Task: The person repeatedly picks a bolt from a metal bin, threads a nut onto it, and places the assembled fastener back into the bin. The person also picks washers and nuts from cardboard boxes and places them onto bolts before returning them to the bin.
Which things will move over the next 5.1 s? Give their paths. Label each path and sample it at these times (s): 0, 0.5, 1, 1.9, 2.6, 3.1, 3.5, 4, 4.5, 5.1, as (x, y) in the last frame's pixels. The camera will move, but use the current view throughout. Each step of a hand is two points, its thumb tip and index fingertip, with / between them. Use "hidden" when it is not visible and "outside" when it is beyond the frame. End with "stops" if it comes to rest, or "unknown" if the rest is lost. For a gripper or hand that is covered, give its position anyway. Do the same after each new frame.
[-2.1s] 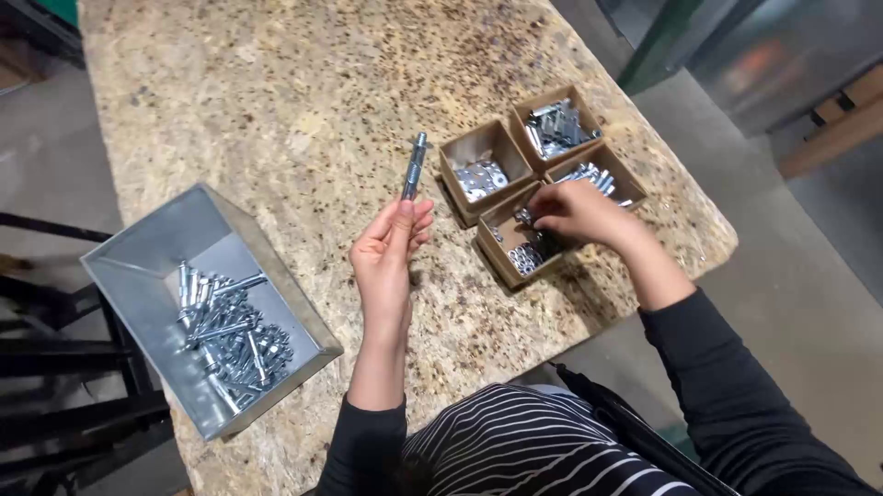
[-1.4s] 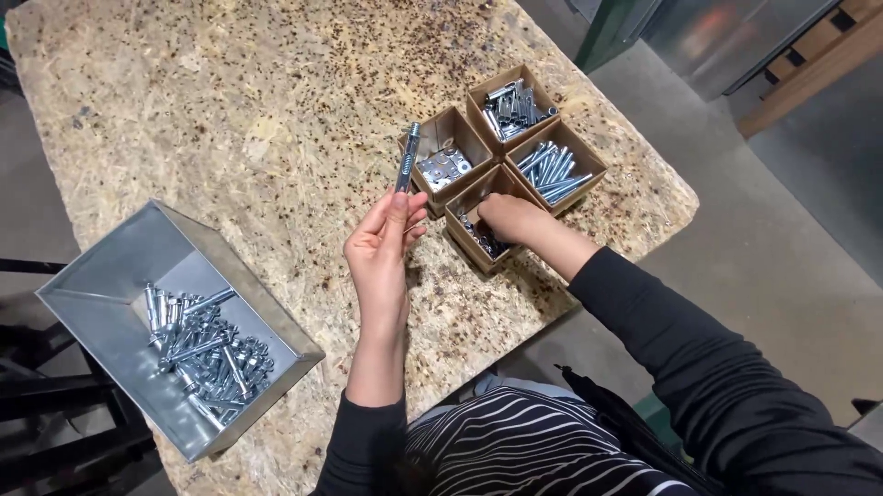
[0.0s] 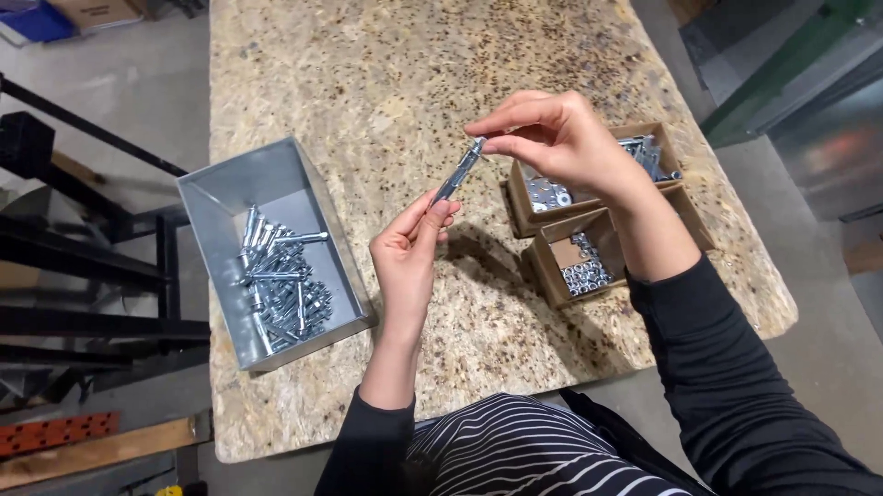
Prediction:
steel anchor bolt with sleeve and washer: (459, 172) (456, 173) (466, 174) (470, 175) (471, 175) (472, 175) (472, 178) (470, 182) (478, 180) (239, 237)
steel hex nut: (479, 141) (476, 144) (488, 147) (493, 147) (495, 148) (496, 149) (497, 153) (499, 164) (508, 160) hidden
left hand: (442, 206)/(439, 185) (444, 204)/(437, 184) (453, 203)/(447, 185) (455, 204)/(449, 185) (457, 204)/(451, 184) (458, 204)/(452, 184) (461, 205)/(455, 184) (451, 204)/(446, 183) (458, 204)/(452, 181) (238, 247)/(235, 246)
right hand: (483, 149)/(467, 129) (462, 125)/(490, 160) (490, 142)/(478, 139) (497, 153)/(483, 139) (502, 133)/(502, 159) (515, 129)/(508, 148) (505, 148)/(500, 157) (499, 151)/(509, 182) (503, 145)/(528, 171) (548, 182)/(555, 196)

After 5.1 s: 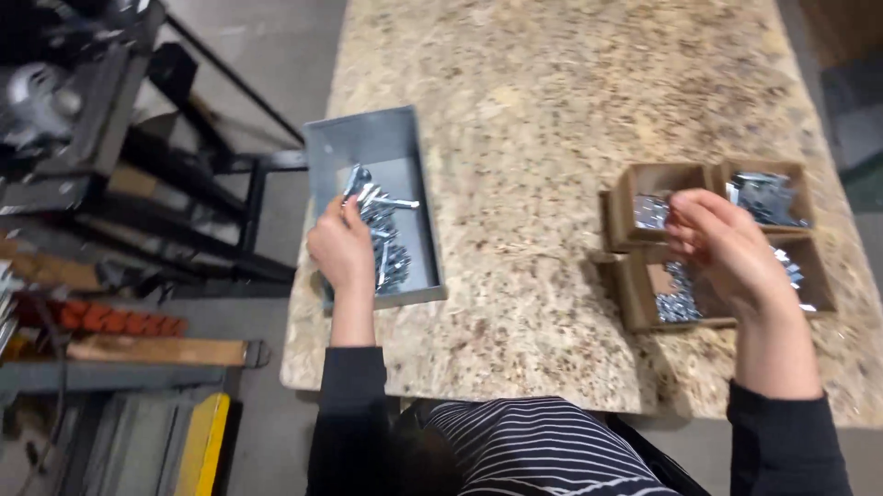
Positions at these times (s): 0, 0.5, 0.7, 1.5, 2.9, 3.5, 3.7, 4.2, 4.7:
threaded steel bolt: hidden hidden hidden hidden hidden (758, 218) (726, 200) (658, 174) (658, 169)
left hand: (349, 198)/(345, 197) (344, 212)/(340, 218) (343, 216)/(343, 221) (438, 218)/(436, 206) (667, 238)/(678, 228) (710, 231)/(716, 215) (680, 213)/(686, 201) (624, 191)/(617, 179) (626, 190)/(620, 177)
right hand: (670, 202)/(674, 217) (616, 201)/(615, 209) (574, 195)/(575, 207) (655, 200)/(656, 211) (768, 289)/(766, 282) (797, 219)/(800, 202) (805, 214)/(820, 179) (763, 193)/(765, 185) (727, 194)/(726, 196)

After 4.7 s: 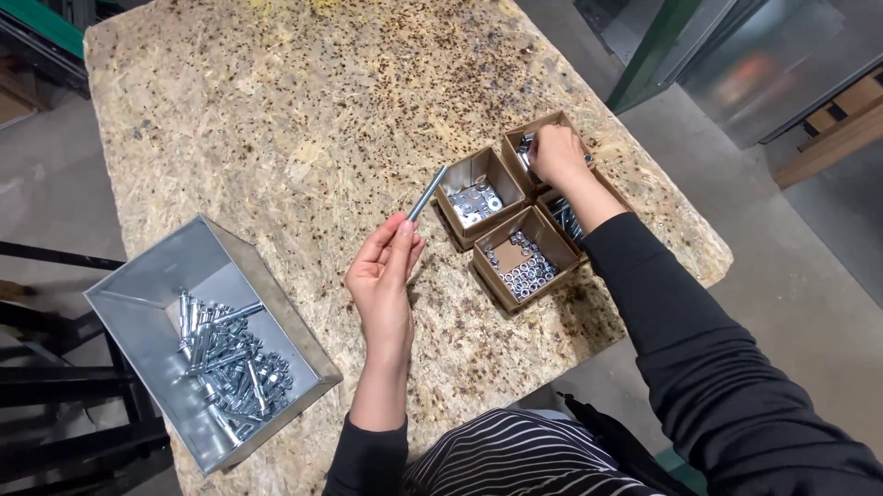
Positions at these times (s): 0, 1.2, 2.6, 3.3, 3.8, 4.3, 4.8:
threaded steel bolt: (426, 194) (457, 196) (379, 198) (370, 186) (417, 201) (417, 197) (412, 191)
slotted steel sleeve: hidden (505, 141) (380, 195) (371, 184) (417, 201) (417, 197) (412, 191)
flat steel washer: hidden hidden hidden hidden (450, 144) (438, 161) (425, 162)
left hand: (408, 228)/(402, 214) (432, 232)/(430, 217) (365, 238)/(369, 223) (354, 227)/(358, 210) (400, 232)/(392, 215) (408, 232)/(395, 216) (401, 238)/(401, 216)
right hand: (529, 154)/(530, 156) (495, 161)/(490, 133) (472, 199)/(468, 189) (479, 192)/(479, 188) (456, 147)/(453, 134) (442, 169)/(447, 151) (489, 178)/(487, 148)

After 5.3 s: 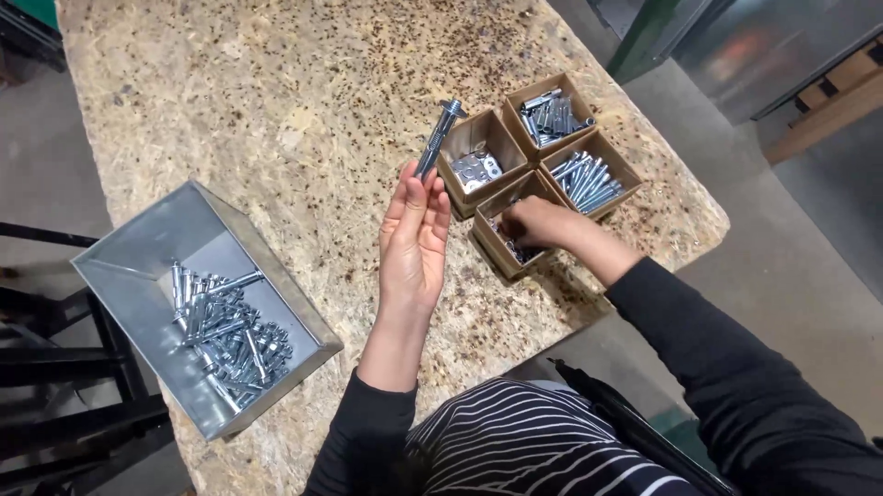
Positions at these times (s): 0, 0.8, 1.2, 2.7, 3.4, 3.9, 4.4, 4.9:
threaded steel bolt: (436, 141) (439, 150) (423, 162) (375, 176) (383, 173) (374, 180) (376, 190) (370, 190)
slotted steel sleeve: (436, 141) (439, 150) (423, 162) (375, 176) (383, 173) (377, 178) (379, 190) (374, 189)
flat steel washer: (453, 109) (456, 119) (437, 132) (391, 145) (401, 142) (410, 160) (416, 178) (409, 178)
steel hex nut: hidden hidden (506, 158) (383, 144) (395, 141) (417, 156) (425, 174) hidden
left hand: (413, 187)/(417, 166) (416, 195)/(419, 175) (400, 205)/(403, 185) (361, 223)/(352, 200) (359, 217)/(357, 196) (343, 208)/(332, 186) (346, 209)/(324, 182) (339, 207)/(319, 179)
right hand: (518, 250)/(514, 239) (512, 246)/(510, 242) (509, 178)/(510, 163) (366, 138)/(396, 156) (396, 111)/(423, 164) (417, 139)/(413, 171) (425, 154)/(415, 180) (418, 175)/(404, 178)

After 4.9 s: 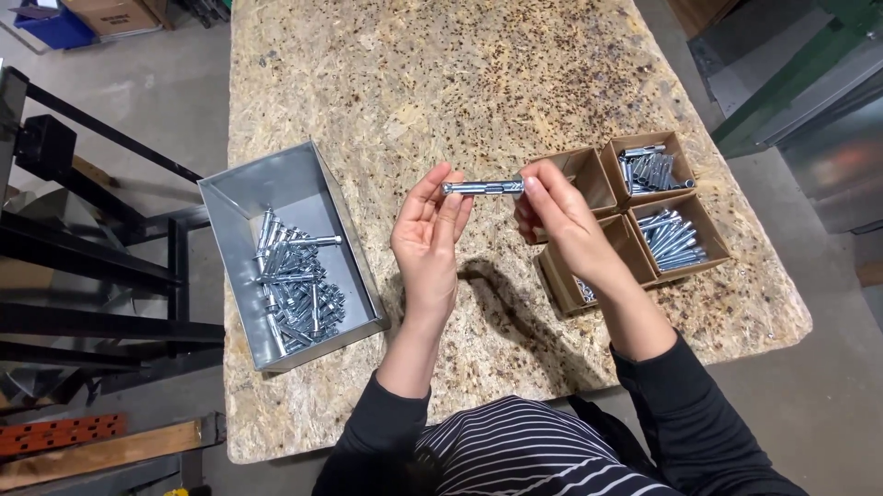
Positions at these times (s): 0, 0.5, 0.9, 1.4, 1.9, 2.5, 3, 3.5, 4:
threaded steel bolt: (483, 187) (481, 189) (486, 192) (376, 202) hidden hidden hidden hidden hidden
slotted steel sleeve: (487, 187) (486, 189) (489, 192) (380, 204) hidden hidden hidden hidden hidden
flat steel washer: (521, 186) (521, 187) (520, 193) (401, 217) hidden hidden hidden hidden hidden
left hand: (453, 195)/(443, 166) (450, 195)/(442, 170) (459, 193)/(453, 174) (354, 187)/(347, 174) (287, 242)/(272, 239) (300, 265)/(282, 253) (464, 233)/(459, 204) (513, 273)/(519, 250) (520, 265)/(526, 240)
right hand: (530, 186)/(514, 185) (530, 180)/(522, 201) (528, 178)/(524, 203) (509, 180)/(504, 222) (449, 210)/(477, 230) (408, 230)/(432, 254) (539, 209)/(538, 229) (736, 192)/(733, 215) (691, 240)/(664, 230)

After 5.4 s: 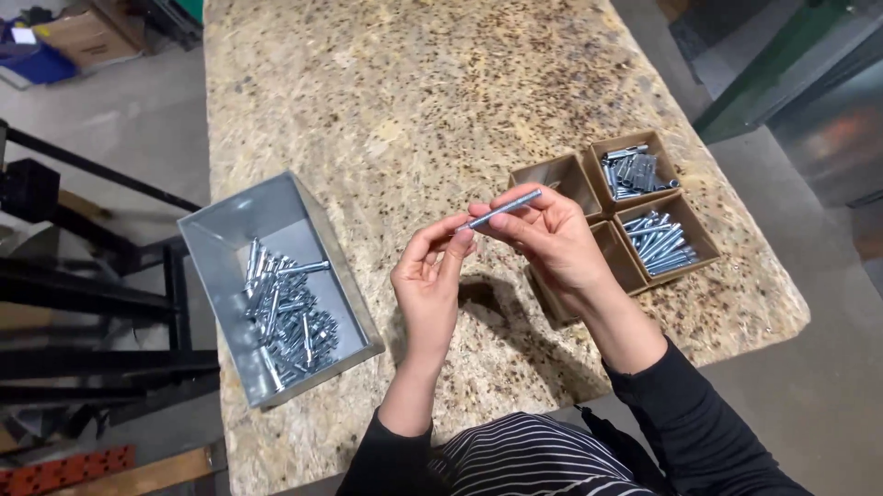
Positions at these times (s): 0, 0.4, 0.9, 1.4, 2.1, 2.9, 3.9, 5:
threaded steel bolt: (504, 209) (478, 204) (497, 196) (489, 191) (500, 187) (487, 193) (468, 185) (478, 180)
slotted steel sleeve: hidden hidden hidden hidden (652, 143) (542, 160) (468, 186) (477, 182)
left hand: (468, 231)/(463, 213) (445, 227)/(441, 213) (467, 217)/(460, 204) (458, 212)/(452, 202) (469, 209)/(465, 198) (458, 216)/(451, 203) (438, 219)/(444, 207) (444, 211)/(448, 201)
right hand: (492, 219)/(492, 201) (591, 158)/(590, 140) (624, 172)/(621, 161) (615, 182)/(615, 174) (675, 136)/(671, 116) (526, 180)/(519, 158) (543, 193)/(542, 185) (542, 149)/(538, 113)

